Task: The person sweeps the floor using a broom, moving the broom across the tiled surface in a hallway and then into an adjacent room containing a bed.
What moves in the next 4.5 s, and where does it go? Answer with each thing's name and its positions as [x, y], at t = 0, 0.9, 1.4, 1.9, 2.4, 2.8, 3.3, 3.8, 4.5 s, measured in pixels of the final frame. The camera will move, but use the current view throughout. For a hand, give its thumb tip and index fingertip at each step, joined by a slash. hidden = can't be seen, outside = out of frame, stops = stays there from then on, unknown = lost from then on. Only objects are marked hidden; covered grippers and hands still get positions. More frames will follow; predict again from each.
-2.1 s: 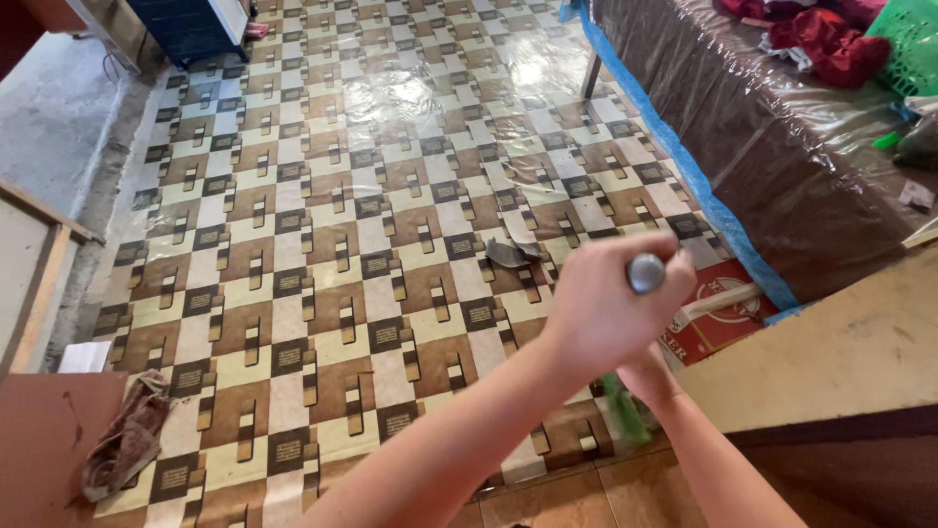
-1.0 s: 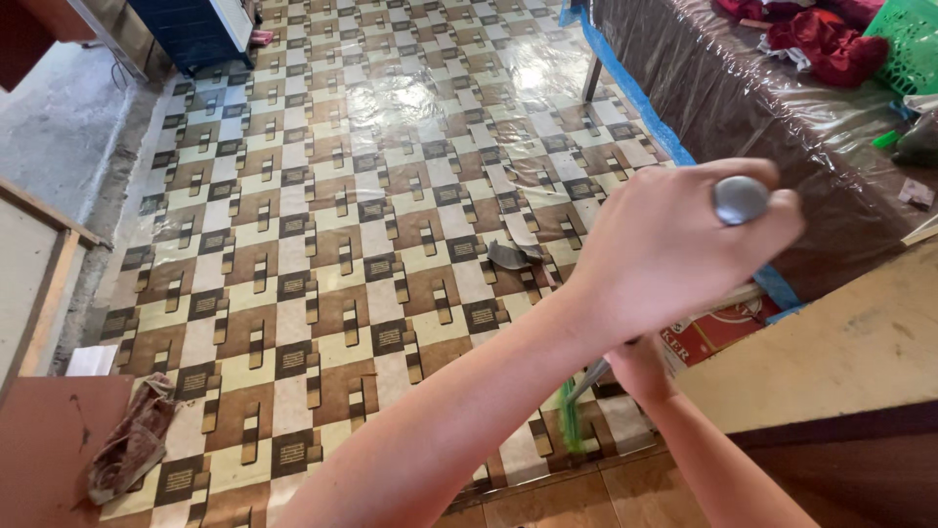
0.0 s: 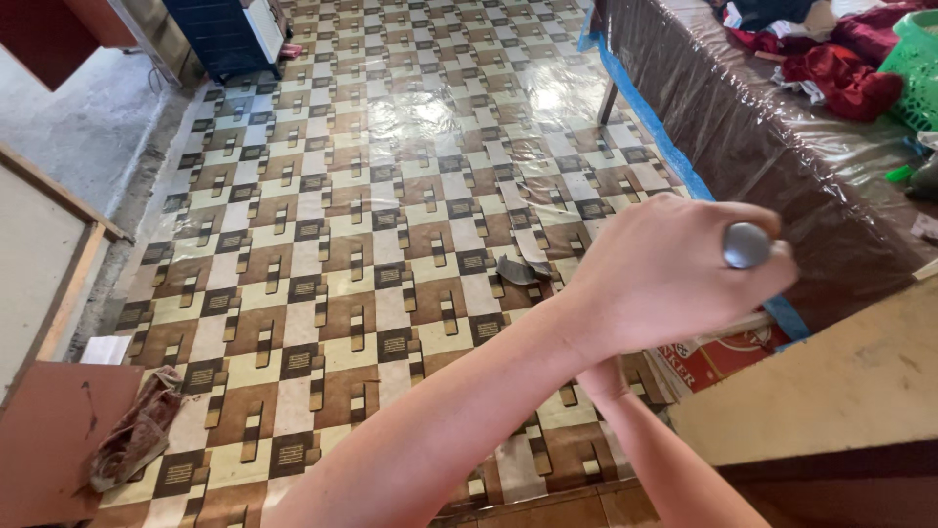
green broom with gray handle: [645, 315] [638, 313] [662, 328] [627, 281] [636, 306] [636, 266] [617, 333] [551, 325] [570, 443]
left hand: [793, 254]/[769, 282] [742, 212]/[717, 246] [695, 264]/[689, 278] [702, 182]/[679, 214] [668, 238]/[659, 261] [761, 184]/[727, 215] [637, 277]/[630, 293] [631, 231]/[624, 253] [566, 409]/[575, 398]
right hand: [555, 325]/[550, 317] [615, 277]/[592, 253] [611, 308]/[610, 296] [627, 234]/[595, 213] [596, 285]/[593, 279] [625, 261]/[597, 242] [601, 315]/[595, 315] [553, 292]/[547, 273] [585, 391]/[589, 370]

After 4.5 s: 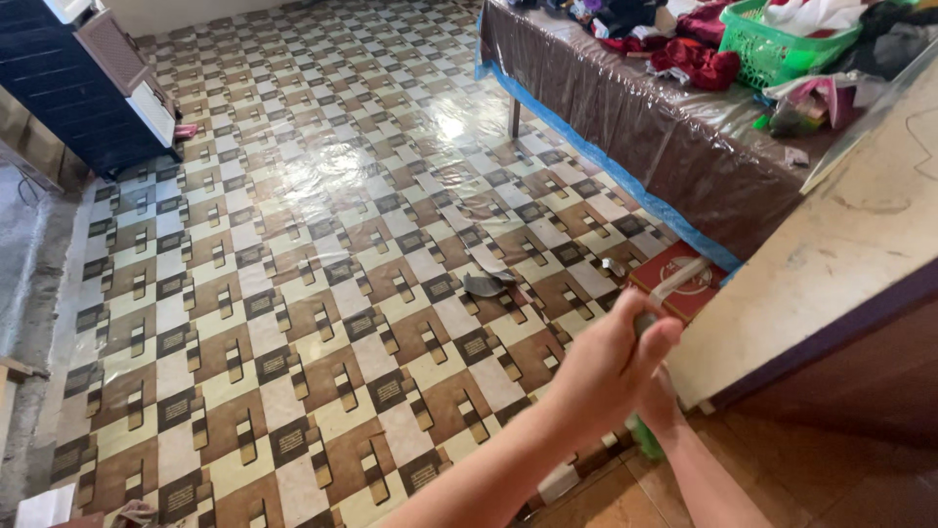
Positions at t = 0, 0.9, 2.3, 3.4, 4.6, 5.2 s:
green broom with gray handle: [642, 381] [670, 398] [639, 330] [564, 257] [470, 188] [491, 228]
left hand: [676, 328]/[661, 328] [721, 352]/[696, 342] [757, 179]/[714, 191] [626, 118]/[605, 161] [498, 57]/[493, 87] [477, 174]/[476, 181]
right hand: [619, 347]/[612, 331] [635, 357]/[632, 342] [596, 305]/[582, 290] [543, 256]/[546, 234] [470, 207]/[477, 190] [501, 242]/[499, 244]

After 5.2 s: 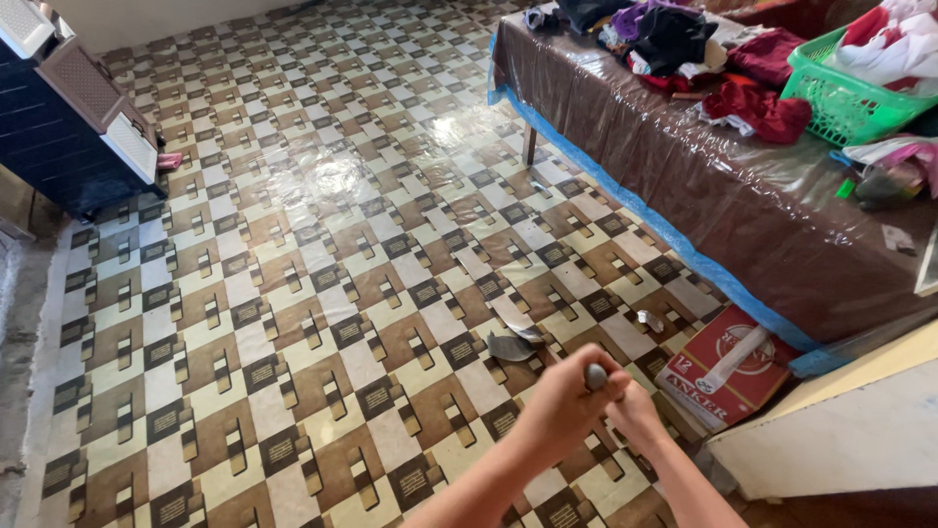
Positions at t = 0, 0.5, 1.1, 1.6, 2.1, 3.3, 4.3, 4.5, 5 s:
green broom with gray handle: [605, 400] [626, 375] [649, 329] [717, 308] [660, 303] [626, 197] [580, 159] [588, 159] [615, 185]
left hand: [625, 385]/[616, 385] [711, 320]/[667, 332] [732, 241]/[705, 262] [809, 231]/[775, 253] [774, 202]/[739, 227] [695, 104]/[668, 130] [613, 72]/[595, 96] [616, 108]/[596, 129] [616, 159]/[603, 166]
right hand: [595, 383]/[588, 379] [582, 351]/[592, 321] [603, 324]/[608, 301] [663, 304]/[671, 281] [610, 297]/[610, 289] [608, 209]/[602, 199] [590, 165]/[571, 166] [588, 173]/[580, 180] [609, 208]/[607, 214]

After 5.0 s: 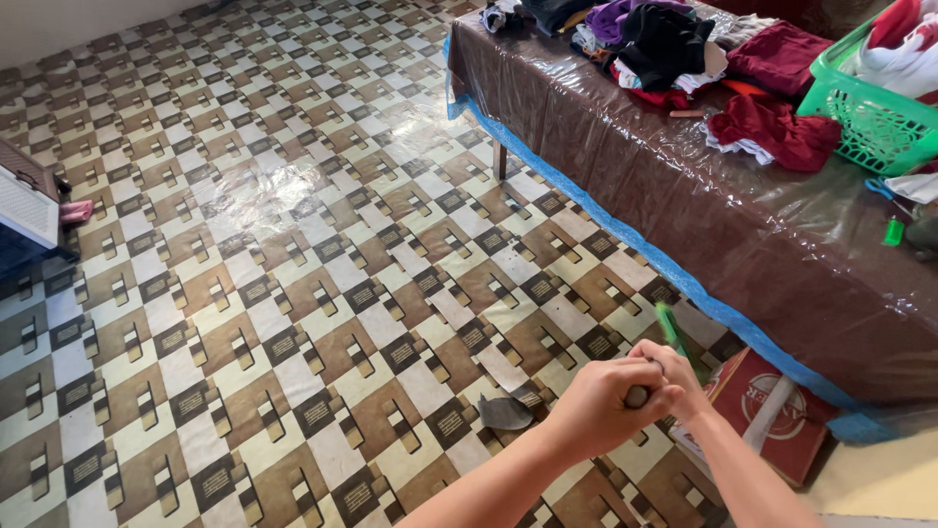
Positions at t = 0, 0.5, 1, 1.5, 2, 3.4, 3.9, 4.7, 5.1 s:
green broom with gray handle: [655, 367] [626, 365] [649, 403] [627, 385] [605, 379] [630, 308] [642, 254] [727, 243] [734, 199]
left hand: [680, 399]/[655, 400] [690, 370]/[657, 383] [709, 379]/[677, 393] [668, 405]/[652, 403] [734, 403]/[681, 421] [668, 275]/[651, 293] [790, 173]/[752, 209] [794, 185]/[776, 206] [870, 131]/[831, 161]
right hand: [636, 360]/[633, 363] [627, 340]/[608, 337] [610, 385]/[613, 379] [603, 379]/[602, 375] [619, 354]/[610, 358] [602, 313]/[602, 314] [602, 269]/[587, 261] [671, 249]/[665, 250] [718, 201]/[695, 203]

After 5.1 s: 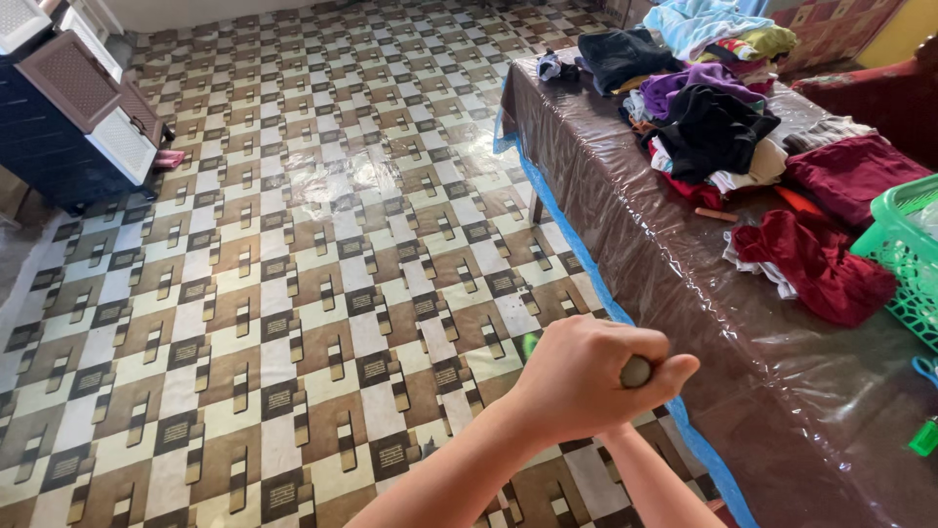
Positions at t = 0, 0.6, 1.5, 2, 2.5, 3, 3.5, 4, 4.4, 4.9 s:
green broom with gray handle: [586, 370] [657, 407] [641, 344] [627, 349] [616, 308] [701, 381] [709, 344] [727, 360] [728, 374] [743, 335]
left hand: [687, 367]/[644, 383] [658, 384]/[637, 400] [632, 312]/[622, 326] [619, 300]/[614, 316] [612, 257]/[597, 280] [686, 326]/[684, 347] [742, 273]/[730, 303] [728, 294]/[729, 318] [743, 309]/[736, 336] [813, 263]/[786, 293]
right hand: [616, 352]/[589, 346] [640, 402]/[641, 393] [636, 350]/[633, 341] [624, 360]/[627, 349] [610, 318]/[609, 316] [705, 395]/[702, 390] [686, 342]/[690, 334] [721, 367]/[718, 368] [710, 384]/[709, 379] [704, 329]/[714, 308]

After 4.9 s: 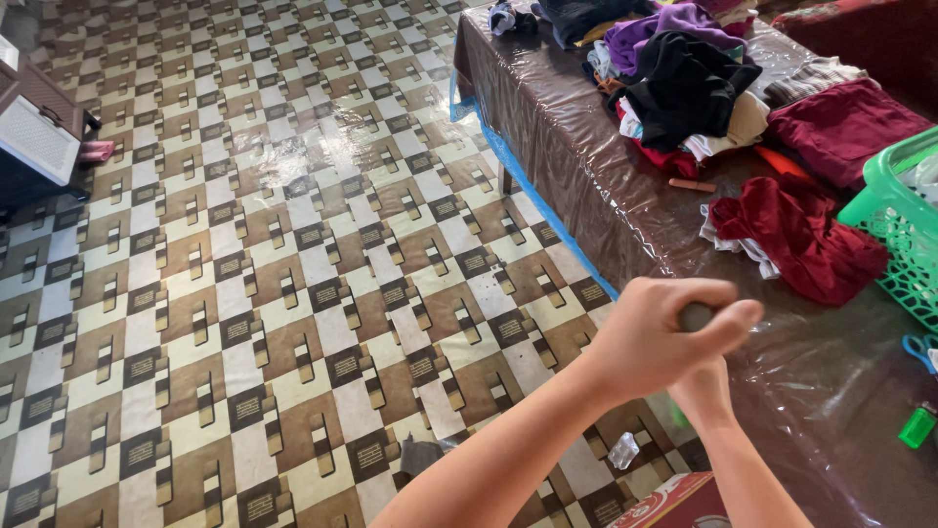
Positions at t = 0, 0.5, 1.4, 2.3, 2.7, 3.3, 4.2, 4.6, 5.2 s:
green broom with gray handle: [686, 367] [727, 400] [698, 359] [651, 329] [672, 351] [562, 339] [506, 343] [573, 317] [693, 368]
left hand: [754, 311]/[725, 340] [728, 357]/[726, 375] [707, 305]/[699, 335] [718, 250]/[709, 265] [705, 307]/[689, 333] [644, 243]/[638, 272] [574, 253]/[576, 266] [606, 241]/[595, 269] [705, 317]/[691, 343]
right hand: [651, 343]/[663, 316] [722, 388]/[722, 390] [694, 355]/[696, 341] [606, 308]/[618, 274] [647, 331]/[646, 314] [513, 309]/[522, 269] [469, 309]/[480, 271] [561, 299]/[567, 291] [684, 368]/[682, 363]

